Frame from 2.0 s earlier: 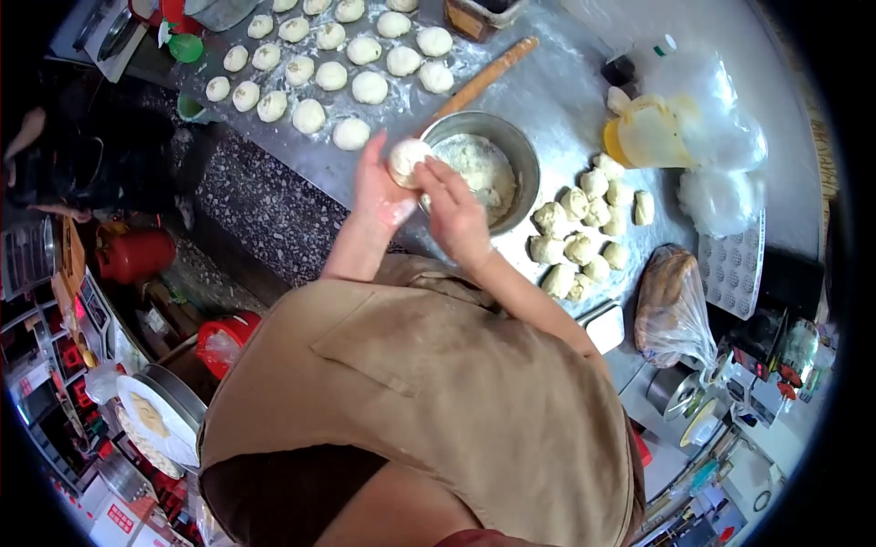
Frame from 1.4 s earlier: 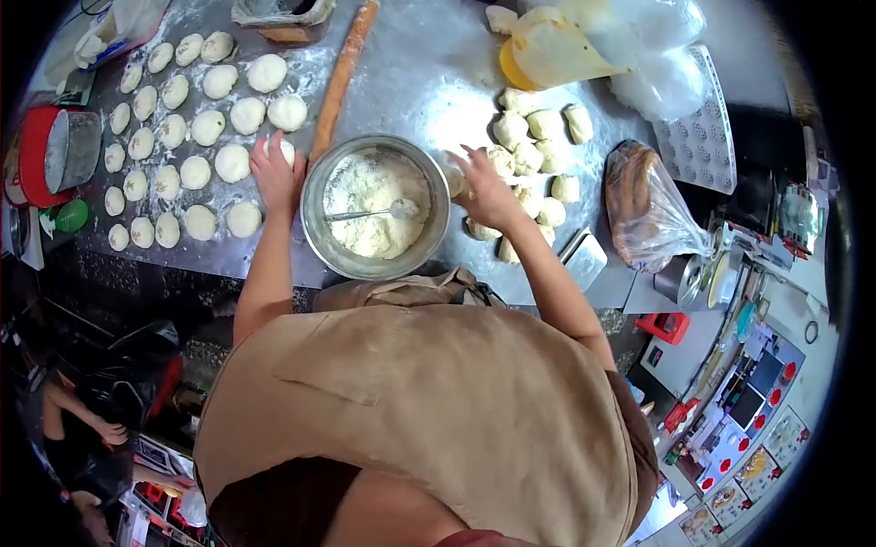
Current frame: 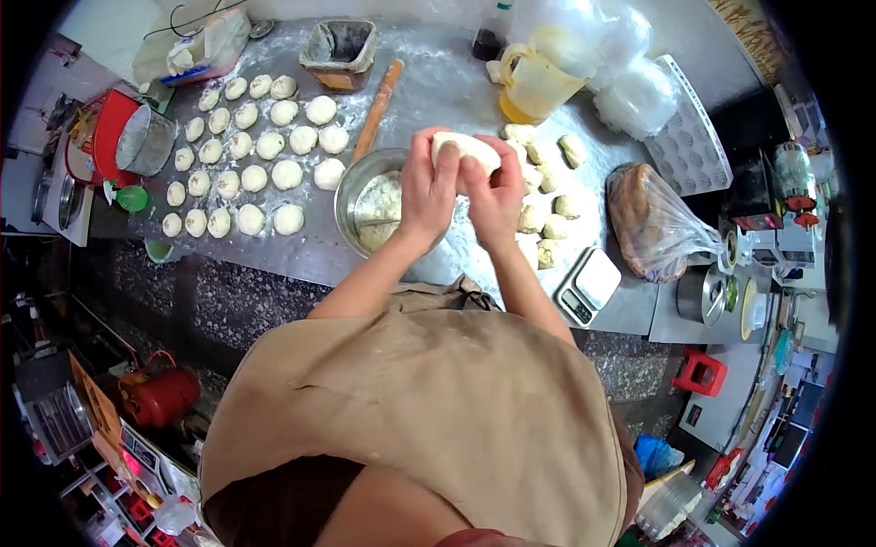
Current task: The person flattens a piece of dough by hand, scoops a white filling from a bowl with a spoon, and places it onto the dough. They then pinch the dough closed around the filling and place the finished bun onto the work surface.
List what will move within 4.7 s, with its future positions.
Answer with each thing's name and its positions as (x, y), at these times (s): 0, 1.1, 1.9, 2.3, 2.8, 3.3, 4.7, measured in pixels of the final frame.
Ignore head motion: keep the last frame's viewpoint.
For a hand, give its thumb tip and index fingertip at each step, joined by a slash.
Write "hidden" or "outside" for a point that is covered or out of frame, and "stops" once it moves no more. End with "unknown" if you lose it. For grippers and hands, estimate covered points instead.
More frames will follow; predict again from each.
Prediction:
white dough piece: (464, 152) (402, 174) (397, 179) (384, 184) (398, 163) (415, 170) (335, 234)
metal spoon: (382, 222) (382, 222) (382, 222) (382, 222) (382, 222) (382, 222) (410, 215)
left hand: (451, 147)/(446, 133) (392, 159)/(392, 134) (401, 174)/(392, 141) (380, 176)/(379, 144) (393, 172)/(397, 144) (405, 178)/(416, 149) (325, 229)/(331, 218)
right hand: (465, 159)/(478, 139) (436, 161)/(413, 148) (421, 171)/(419, 148) (406, 182)/(401, 166) (427, 159)/(419, 141) (440, 166)/(433, 151) (411, 210)/(417, 209)

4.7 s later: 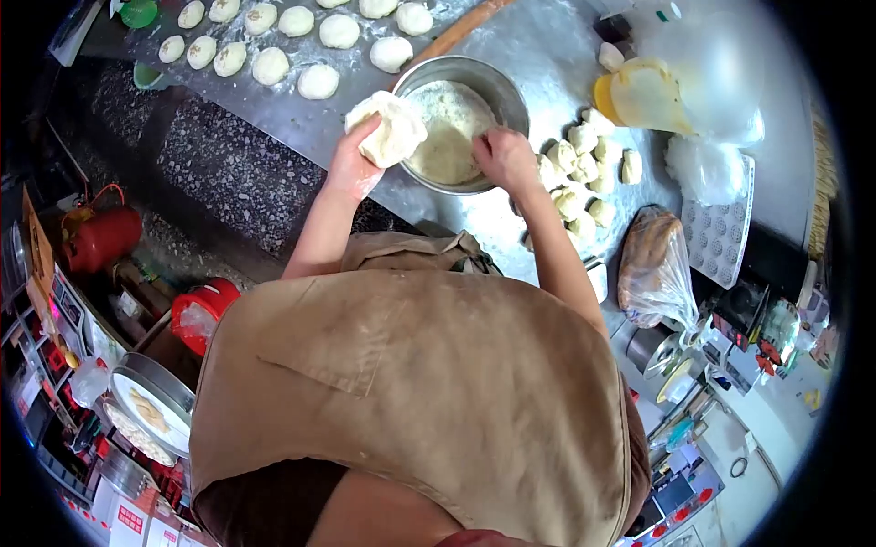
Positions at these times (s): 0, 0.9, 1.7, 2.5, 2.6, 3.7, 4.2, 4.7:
white dough piece: (387, 129) (398, 109) (459, 118) (448, 142) (455, 143) (486, 136) (472, 131) (415, 129)
metal spoon: (475, 146) (462, 157) (509, 141) hidden hidden hidden hidden (437, 144)
left hand: (374, 116)/(383, 106) (380, 94)/(397, 86) (425, 77)/(465, 79) (459, 139)/(465, 125) (462, 142)/(472, 128) (482, 134)/(485, 107) (450, 137)/(471, 86) (409, 152)/(407, 84)
right hand: (477, 141)/(481, 142) (495, 153)/(484, 154) (531, 197)/(540, 180) (475, 158)/(478, 148) (484, 149)/(489, 138) (508, 161)/(514, 152) (487, 169)/(485, 161) (421, 156)/(415, 139)

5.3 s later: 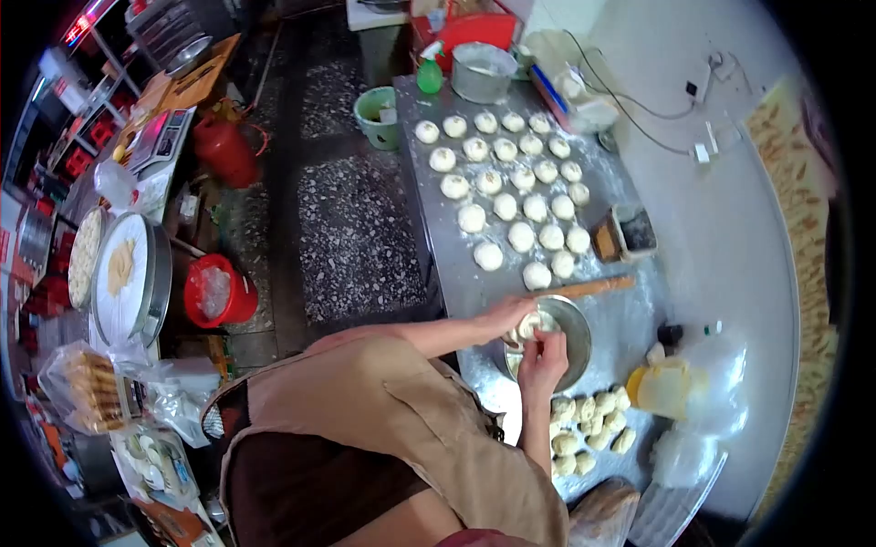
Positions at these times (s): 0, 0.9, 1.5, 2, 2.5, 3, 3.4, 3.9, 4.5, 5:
white dough piece: (534, 325) (540, 334) (509, 283) stops
white dough piece: hidden (565, 406) (565, 406) (565, 408) (609, 414) (615, 391) (608, 385) (621, 394) (631, 381) (631, 378)
left hand: (534, 301)/(540, 317) (546, 310)/(557, 328) (509, 293)/(521, 276) (507, 279)/(515, 269) (610, 381)/(611, 368) (621, 410)/(638, 378) (622, 354)/(615, 368) (628, 370)/(616, 370) (628, 391)/(653, 372) (637, 381)/(645, 370)
right hand: (533, 339)/(534, 331) (535, 349)/(537, 336) (505, 355)/(503, 339) (553, 404)/(566, 400) (610, 426)/(618, 423) (632, 392)/(620, 383) (629, 390)/(616, 389) (652, 410)/(631, 399) (621, 388)/(648, 373) (638, 381)/(647, 374)

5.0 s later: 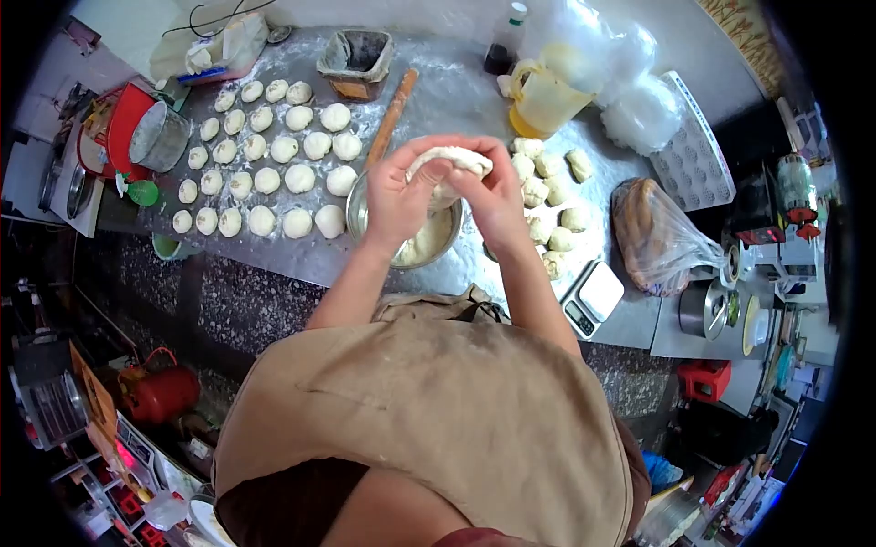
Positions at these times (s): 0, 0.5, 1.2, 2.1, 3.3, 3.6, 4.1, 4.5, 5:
white dough piece: (448, 170) (428, 167) (431, 179) (434, 179) (431, 189) (425, 193) (342, 220) (345, 223) (349, 223)
metal spoon: (415, 245) hidden hidden hidden hidden hidden (405, 228) (421, 213) (411, 252)
left hand: (453, 166)/(453, 143) (398, 143)/(411, 128) (429, 183)/(432, 160) (413, 152)/(413, 140) (436, 181)/(434, 161) (427, 191)/(423, 171) (331, 214)/(337, 202) (333, 217)/(342, 205) (335, 216)/(345, 206)
right hand: (456, 163)/(461, 143) (443, 180)/(447, 162) (462, 168)/(467, 146) (452, 174)/(448, 165) (447, 186)/(447, 181) (433, 197)/(434, 194) (409, 241)/(403, 238) (425, 219)/(420, 215) (413, 252)/(410, 252)

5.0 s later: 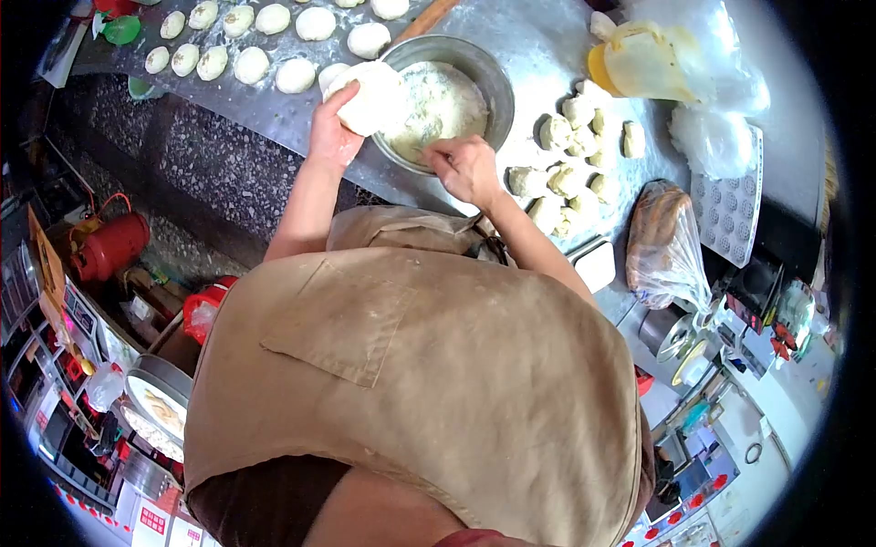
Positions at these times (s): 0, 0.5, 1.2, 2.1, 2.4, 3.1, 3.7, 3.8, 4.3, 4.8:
white dough piece: (370, 97) (401, 108) (424, 106) (469, 130) (471, 128) (514, 111) (513, 108) (511, 111) (505, 111) (501, 124)
metal spoon: (430, 153) (492, 120) (466, 106) stops
left hand: (353, 83)/(368, 72) (377, 72)/(414, 71) (404, 66)/(438, 70) (486, 136)/(505, 112) (493, 142)/(521, 122) (547, 96)/(551, 109) (512, 105)/(535, 95) (513, 111)/(536, 105) (499, 119)/(523, 75) (511, 82)/(531, 115)
right hand: (435, 157)/(431, 154) (525, 129)/(512, 123) (512, 161)/(519, 138) (511, 147)/(514, 135) (514, 142)/(523, 122) (533, 134)/(549, 130) (543, 137)/(556, 123) (530, 143)/(540, 132) (532, 140)/(541, 126) (528, 147)/(539, 133)

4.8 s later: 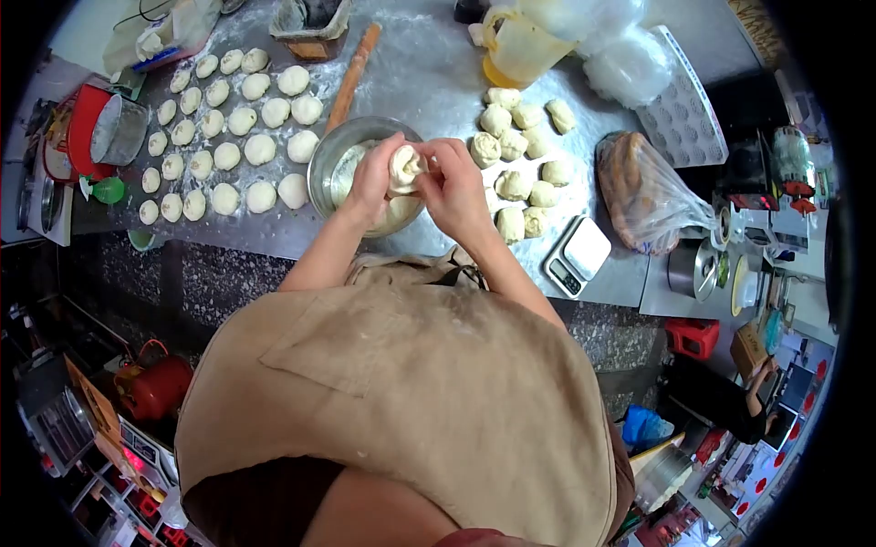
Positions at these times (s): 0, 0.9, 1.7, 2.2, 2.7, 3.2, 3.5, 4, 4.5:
white dough piece: (407, 167) (393, 168) (335, 88) (328, 86) stops
small dough lump: (478, 33) (478, 33) (478, 33) (478, 33) (478, 33) (473, 35) (457, 89) stops
left hand: (393, 132)/(423, 147) (379, 145)/(405, 149) (301, 84)/(331, 78) (340, 137)/(343, 128) (341, 58)/(343, 56) (332, 82)/(334, 77) (346, 113)/(346, 101) (400, 185)/(406, 175) (293, 195)/(249, 188)
right hand: (423, 173)/(422, 158) (401, 180)/(394, 174) (339, 83)/(337, 86) (323, 70)/(325, 68) (371, 63)/(370, 56) (464, 39)/(474, 28) (444, 88)/(466, 73) (698, 368)/(659, 404) outside/(488, 535)

